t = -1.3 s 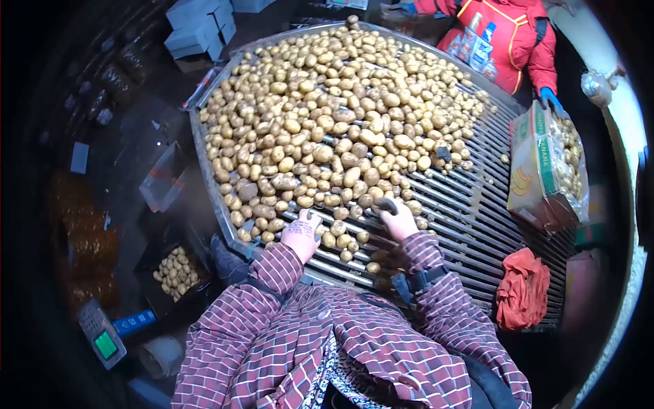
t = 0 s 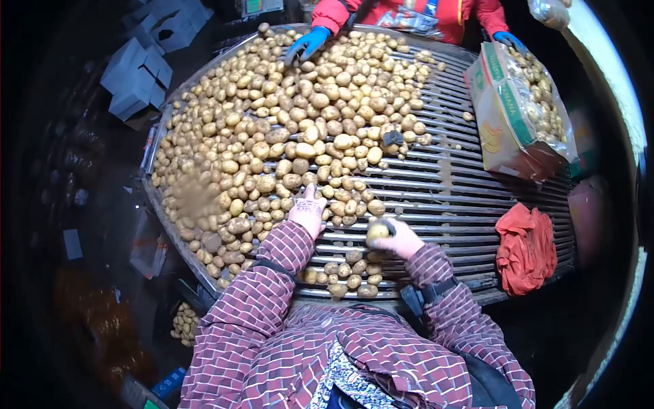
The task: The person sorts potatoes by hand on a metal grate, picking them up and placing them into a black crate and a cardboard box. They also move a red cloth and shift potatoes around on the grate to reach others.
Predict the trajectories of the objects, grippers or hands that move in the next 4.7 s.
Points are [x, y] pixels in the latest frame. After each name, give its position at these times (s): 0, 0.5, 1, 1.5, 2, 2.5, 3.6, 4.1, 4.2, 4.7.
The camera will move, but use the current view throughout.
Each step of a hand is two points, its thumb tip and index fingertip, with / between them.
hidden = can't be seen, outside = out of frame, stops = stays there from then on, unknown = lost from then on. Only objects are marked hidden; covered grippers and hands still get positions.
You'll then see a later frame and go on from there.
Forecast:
handful of yellow potatoes: [378, 232] [271, 251] [191, 330] [175, 355] hidden hidden hidden hidden hidden hidden
large yellow potato: hidden hidden hidden [306, 205] [209, 286] hidden hidden hidden hidden hidden
left hand: [321, 229]/[324, 204] [276, 263]/[272, 239] [182, 333]/[186, 318] [170, 359]/[169, 349] [177, 336]/[192, 314] [169, 370]/[168, 352] [245, 266]/[261, 260] [265, 262]/[278, 257] [262, 258]/[275, 254] [272, 195]/[273, 165]
right hand: [370, 245]/[370, 227] [295, 194]/[288, 181] [296, 193]/[296, 176] [303, 216]/[303, 199] [217, 297]/[201, 281] [245, 271]/[232, 246] [354, 199]/[357, 190] [317, 208]/[313, 193] [312, 202]/[307, 190] [326, 170]/[327, 162]

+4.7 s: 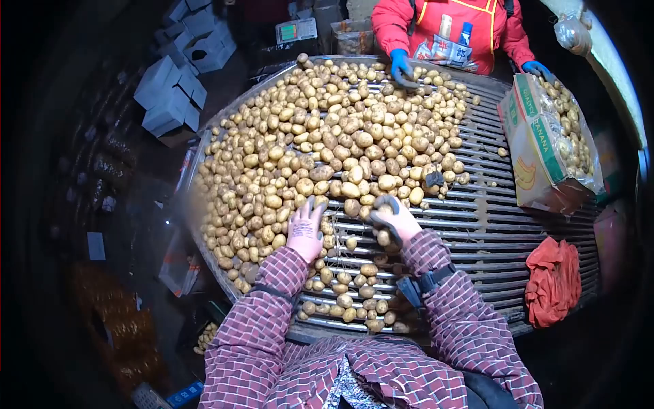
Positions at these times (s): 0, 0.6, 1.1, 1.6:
round yellow potato: [385, 211] [362, 213] [398, 264] [394, 258]
left hand: [317, 233]/[319, 205] [320, 222]/[325, 208] [335, 237]/[342, 212] [356, 245]/[351, 222]
right hand: [373, 213]/[373, 204] [362, 224]/[361, 204] [392, 277]/[396, 255] [392, 269]/[391, 252]

